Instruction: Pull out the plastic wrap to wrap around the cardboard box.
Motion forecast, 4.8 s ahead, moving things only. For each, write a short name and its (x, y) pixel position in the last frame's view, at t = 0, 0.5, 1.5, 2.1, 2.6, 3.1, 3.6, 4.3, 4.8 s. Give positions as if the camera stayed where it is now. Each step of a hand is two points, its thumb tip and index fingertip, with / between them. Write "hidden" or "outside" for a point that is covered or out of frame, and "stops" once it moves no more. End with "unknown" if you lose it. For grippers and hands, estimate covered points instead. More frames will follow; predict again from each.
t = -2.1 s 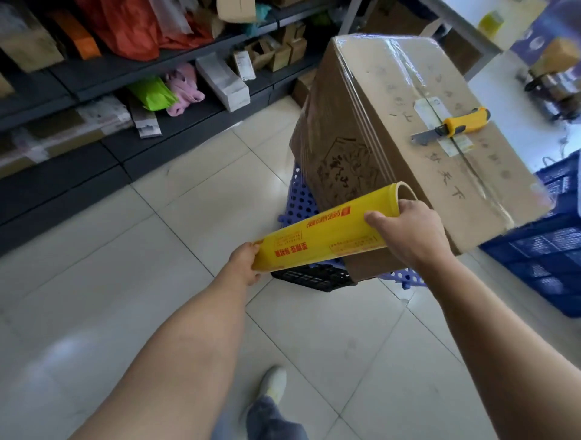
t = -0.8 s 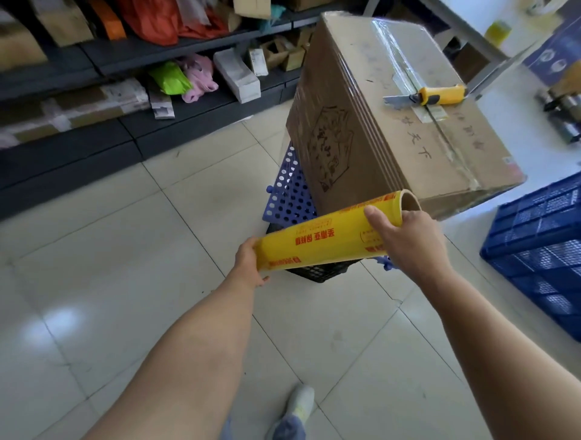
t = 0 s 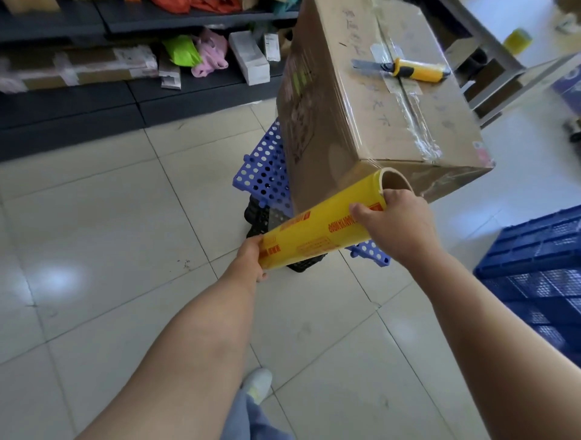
yellow plastic wrap roll: (325, 224) (341, 231) (374, 241) (397, 243) (414, 252) (427, 244) (455, 234) (466, 218) (473, 204)
left hand: (266, 235)/(265, 244) (280, 242)/(275, 253) (315, 265)/(309, 273) (337, 269)/(327, 280) (346, 284)/(343, 294) (367, 287)/(359, 287) (401, 276)/(388, 283) (415, 259)/(405, 266) (425, 251)/(417, 252)
right hand: (353, 200)/(374, 221) (374, 207)/(382, 217) (421, 222)/(428, 224) (453, 232)/(462, 233) (476, 233)/(499, 236) (484, 225)/(518, 224) (521, 213)/(543, 207) (522, 194)/(540, 187) (541, 184)/(539, 170)

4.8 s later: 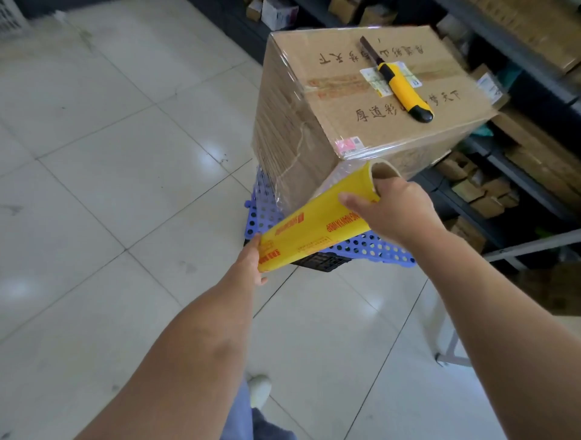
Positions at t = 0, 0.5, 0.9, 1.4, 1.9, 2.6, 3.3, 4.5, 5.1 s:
yellow plastic wrap roll: (320, 223) (328, 223) (340, 225) (358, 225) (368, 226) (401, 224) (415, 218) (435, 213) (442, 207)
left hand: (262, 233)/(265, 248) (271, 241)/(270, 247) (283, 245)/(282, 253) (297, 247)/(297, 262) (319, 258)/(318, 262) (350, 269)/(346, 272) (369, 259)/(360, 263) (394, 254)/(389, 260) (400, 247)/(386, 262)
right hand: (341, 191)/(369, 208) (357, 199)/(377, 202) (369, 200)/(390, 194) (398, 206)/(401, 196) (405, 191)/(420, 189) (447, 195)/(471, 190) (475, 192)/(468, 186) (483, 174)/(473, 158) (482, 163)/(501, 158)

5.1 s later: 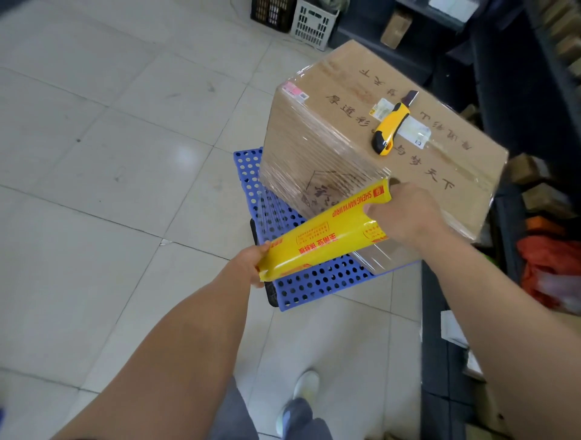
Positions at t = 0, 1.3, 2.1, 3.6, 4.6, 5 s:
yellow plastic wrap roll: (325, 236) (366, 265) (417, 283) (452, 274) (458, 264) (463, 262)
left hand: (274, 242)/(261, 255) (307, 282)/(305, 291) (360, 308)/(347, 316) (400, 309)/(387, 310) (411, 301)/(397, 305) (422, 301)/(407, 304)
right hand: (370, 202)/(386, 211) (395, 235)/(428, 244) (477, 273)/(484, 271) (521, 287)/(489, 253) (541, 273)/(514, 247) (545, 265)/(520, 240)

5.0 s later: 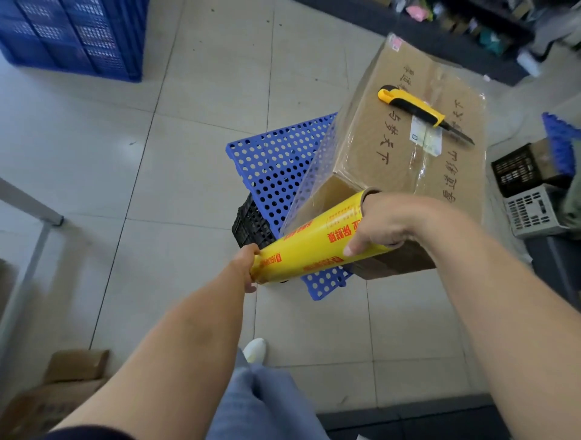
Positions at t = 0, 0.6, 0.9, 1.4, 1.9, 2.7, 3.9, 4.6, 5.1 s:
yellow plastic wrap roll: (317, 243) (328, 253) (341, 251) (351, 262) (359, 268) (389, 277) (424, 295) (436, 298) (450, 294)
left hand: (264, 253)/(258, 259) (274, 262)/(272, 265) (280, 259)/(278, 275) (296, 279)/(291, 287) (301, 286)/(297, 298) (327, 305)/(320, 307) (360, 326)/(350, 318) (373, 332)/(363, 324) (392, 325)/(384, 317)
right hand: (340, 253)/(359, 228) (347, 256)/(362, 251) (377, 254)/(405, 258) (387, 265)/(403, 245) (399, 266)/(413, 239) (456, 299)/(454, 248) (512, 322)/(512, 286) (523, 317)/(526, 288) (533, 317)/(555, 294)

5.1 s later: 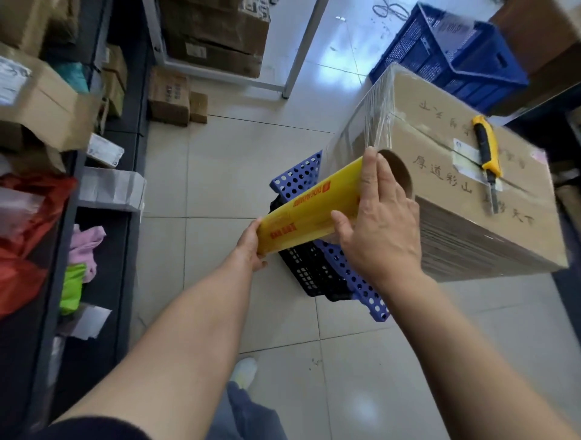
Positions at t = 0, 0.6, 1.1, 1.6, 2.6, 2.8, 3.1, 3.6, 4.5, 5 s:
yellow plastic wrap roll: (320, 207) (340, 222) (353, 241) (363, 251) (392, 271) (401, 277) (400, 279) (413, 278) (444, 306) (455, 316)
left hand: (264, 218)/(267, 228) (288, 229)/(286, 244) (294, 256)/(298, 258) (303, 265)/(310, 267) (330, 286)/(337, 286) (334, 293)/(344, 295) (330, 287)/(331, 289) (349, 299)/(354, 296) (371, 332)/(363, 321) (380, 334)/(373, 323)
right hand: (331, 205)/(373, 141) (367, 200)/(387, 155) (398, 238)/(409, 185) (416, 249)/(430, 199) (456, 291)/(466, 286) (465, 297)/(490, 299) (457, 302)/(487, 303) (477, 292)/(486, 243) (531, 335)/(569, 335) (544, 353)/(578, 349)

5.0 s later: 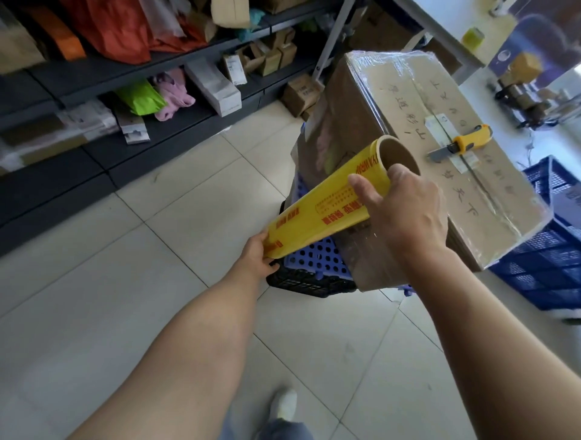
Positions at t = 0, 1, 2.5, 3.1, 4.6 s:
yellow plastic wrap roll: (329, 203) (368, 262) (434, 317) (444, 312) (488, 302)
left hand: (270, 228)/(276, 233) (284, 275)/(290, 282) (348, 335)/(342, 330) (363, 339)/(349, 331) (421, 334)/(407, 331)
right hand: (349, 170)/(385, 198) (424, 273)/(460, 290) (521, 334)/(552, 347) (535, 334)/(556, 341) (567, 308)/outside

